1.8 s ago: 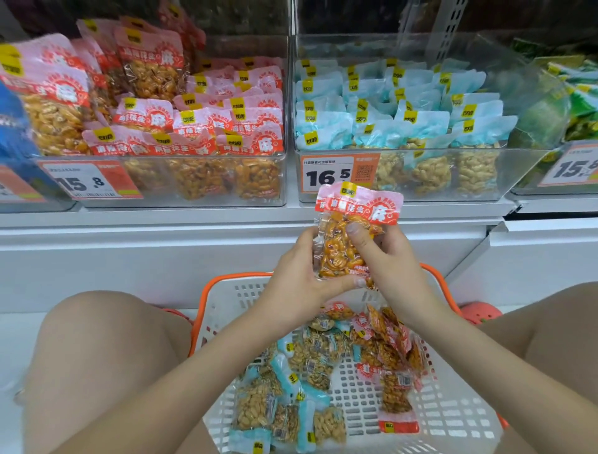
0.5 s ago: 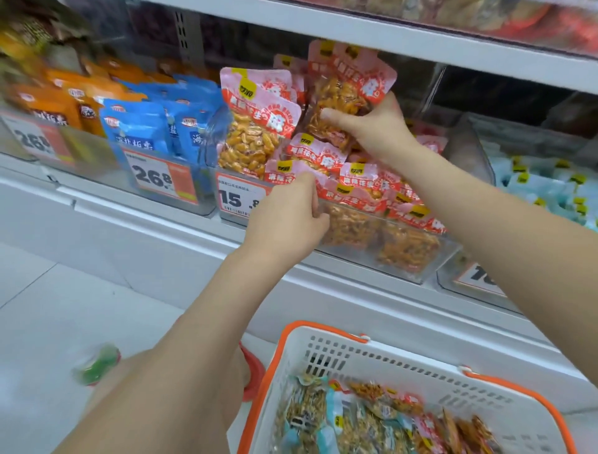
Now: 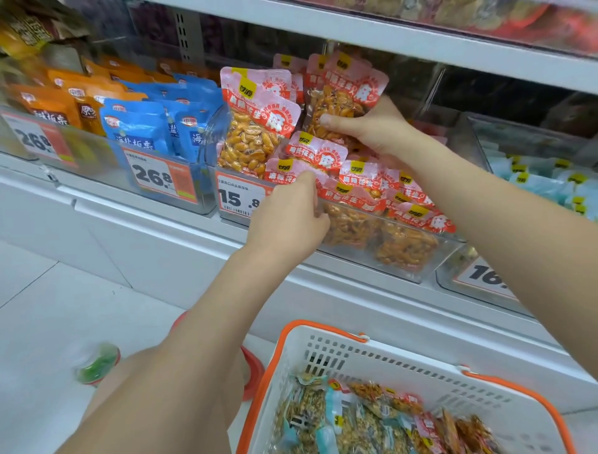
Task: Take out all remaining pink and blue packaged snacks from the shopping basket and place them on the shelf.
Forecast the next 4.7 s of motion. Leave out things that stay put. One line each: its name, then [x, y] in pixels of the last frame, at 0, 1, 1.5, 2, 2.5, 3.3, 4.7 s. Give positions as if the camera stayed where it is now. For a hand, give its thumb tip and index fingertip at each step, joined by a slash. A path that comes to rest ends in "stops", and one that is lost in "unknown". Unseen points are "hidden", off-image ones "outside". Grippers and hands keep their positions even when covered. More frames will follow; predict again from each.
pink peanut snack packet: [344, 98] [327, 111] stops
light blue peanut snack packets: hidden hidden hidden hidden [316, 447] [546, 367] outside
left hand: [322, 207]/[313, 200] [328, 213]/[315, 196] [383, 261]/[387, 259] outside/[322, 445] outside [521, 379]/[497, 352] [582, 359]/[552, 321]
right hand: [313, 119]/[330, 99] [321, 126]/[362, 96] [443, 272]/[469, 257] outside outside outside/[589, 358] outside

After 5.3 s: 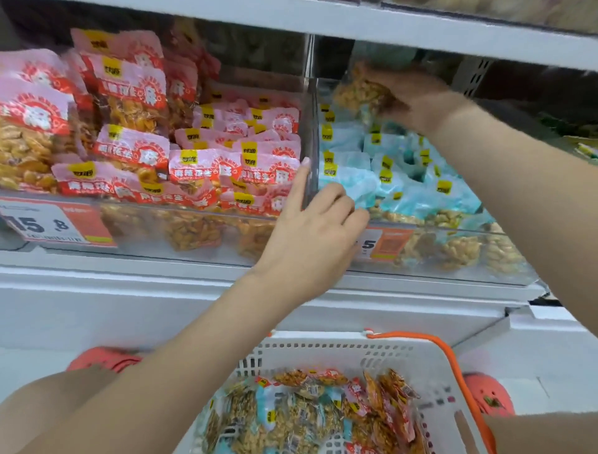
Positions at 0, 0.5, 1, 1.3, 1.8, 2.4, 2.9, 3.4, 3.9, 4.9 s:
light blue peanut snack packets: [369, 81] [343, 96] [356, 111] stops
light blue peanut snack packet: hidden hidden hidden hidden outside outside [283, 423] [330, 361] [337, 387] [453, 123]
light blue peanut snack packet: outside outside outside outside outside outside outside [447, 421] outside hidden
left hand: [350, 237]/[344, 222] [347, 239]/[345, 217] [350, 242]/[359, 220] [334, 367]/[346, 354] outside/[263, 440] outside [275, 426]/[281, 420] [312, 364]/[331, 342] [358, 417]/[344, 368] [317, 253]/[313, 239]
right hand: [350, 69]/[359, 77] [325, 109]/[352, 83] [373, 130]/[406, 93] [408, 306]/[409, 281] outside outside outside [427, 400]/[417, 385] [346, 431]/[360, 408] [429, 120]/[439, 119]

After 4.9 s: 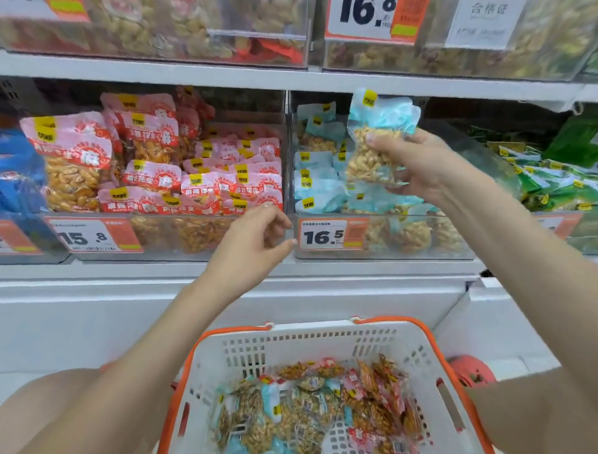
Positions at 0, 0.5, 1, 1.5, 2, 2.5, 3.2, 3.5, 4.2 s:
light blue peanut snack packet: [378, 139] [313, 132] [319, 139] [317, 143] stops
light blue peanut snack packet: hidden hidden hidden hidden [261, 435] [262, 432] [262, 430] [256, 422] [296, 320]
light blue peanut snack packet: hidden hidden hidden hidden hidden hidden [325, 419] [326, 405] [358, 296]
left hand: [297, 240]/[293, 228] [303, 234]/[308, 225] [305, 241]/[310, 227] [306, 244]/[310, 230] [286, 371]/[293, 366] [246, 444]/[255, 400] [273, 445]/[255, 415] [278, 435]/[267, 412] [297, 342]/[289, 309]
right hand: [365, 138]/[374, 137] [296, 133]/[319, 130] [307, 153]/[332, 134] [307, 157]/[337, 135] [333, 361]/[327, 341] [346, 434]/[330, 390] [312, 441]/[326, 405] [309, 429]/[330, 392] [373, 285]/[376, 278]

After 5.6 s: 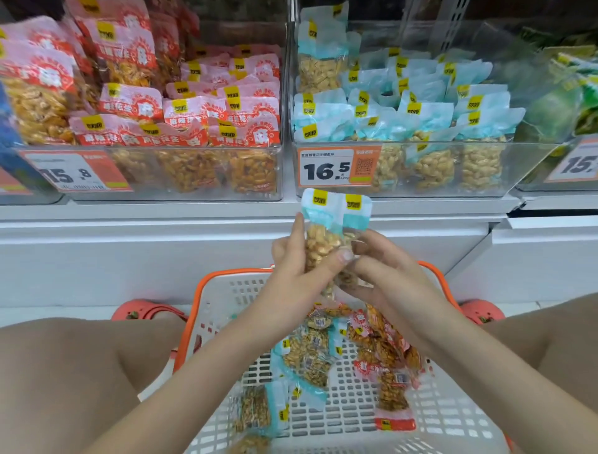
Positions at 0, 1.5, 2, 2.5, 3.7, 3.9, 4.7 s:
light blue peanut snack packet: [323, 234] [335, 224] [323, 234] hidden hidden hidden hidden
light blue peanut snack packet: [353, 234] [372, 227] [363, 229] [349, 235] [347, 37] [326, 61] [324, 97]
left hand: [345, 242]/[320, 202] [337, 224]/[340, 213] [333, 222]/[345, 222] [319, 218]/[338, 223] [313, 193]/[309, 172] [312, 197]/[308, 175] [315, 211]/[310, 188]
right hand: [334, 261]/[326, 231] [375, 229]/[371, 207] [372, 231]/[376, 216] [361, 233]/[365, 218] [331, 59]/[357, 29] [315, 79]/[332, 51] [317, 95]/[336, 50]

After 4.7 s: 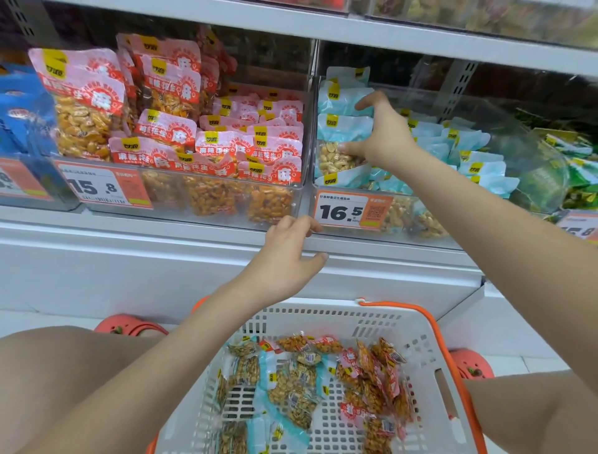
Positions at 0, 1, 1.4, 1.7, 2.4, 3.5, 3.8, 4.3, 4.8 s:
pink peanut snack packets: hidden hidden [350, 359] [338, 365] [320, 361] [324, 315] [309, 233] [158, 63] [166, 93]
left hand: [327, 248]/[323, 226] [283, 381]/[285, 371] [347, 373]/[336, 354] [332, 369]/[324, 362] [324, 372]/[324, 361] [335, 317]/[332, 303] [303, 235]/[303, 231] [199, 182]/[187, 190] [201, 185]/[190, 187]
right hand: [338, 143]/[358, 108] [360, 381]/[363, 344] [351, 354]/[349, 346] [345, 357]/[344, 351] [385, 353]/[384, 346] [349, 338]/[377, 291] [299, 264]/[302, 240] [153, 104]/[170, 89] [145, 122]/[180, 117]

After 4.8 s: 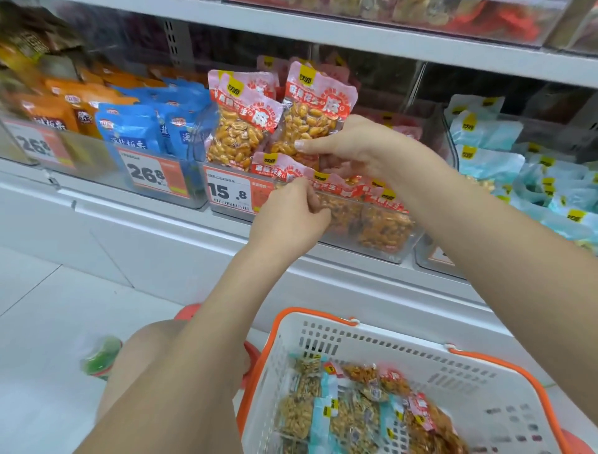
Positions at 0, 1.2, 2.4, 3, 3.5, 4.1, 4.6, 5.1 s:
pink peanut snack packets: [310, 114] [302, 126] [286, 137] [285, 128] [290, 129] hidden hidden hidden
light blue peanut snack packet: [305, 416] [305, 416] [305, 416] [305, 416] [305, 416] [305, 416] [306, 418] [311, 402]
light blue peanut snack packet: hidden [376, 415] [376, 415] [376, 415] [376, 415] [376, 415] [377, 413] [392, 406]
left hand: [328, 205]/[317, 205] [332, 206]/[318, 202] [338, 208]/[311, 190] [344, 209]/[316, 191] [349, 226]/[329, 216] [310, 431]/[309, 406] [314, 431]/[306, 390] [316, 413]/[314, 393]
right hand: [287, 140]/[309, 135] [293, 151]/[322, 115] [285, 136]/[295, 104] [285, 129]/[310, 92] [339, 151]/[369, 111] [399, 453]/[405, 414] [397, 418]/[395, 399] [411, 392]/[414, 409]

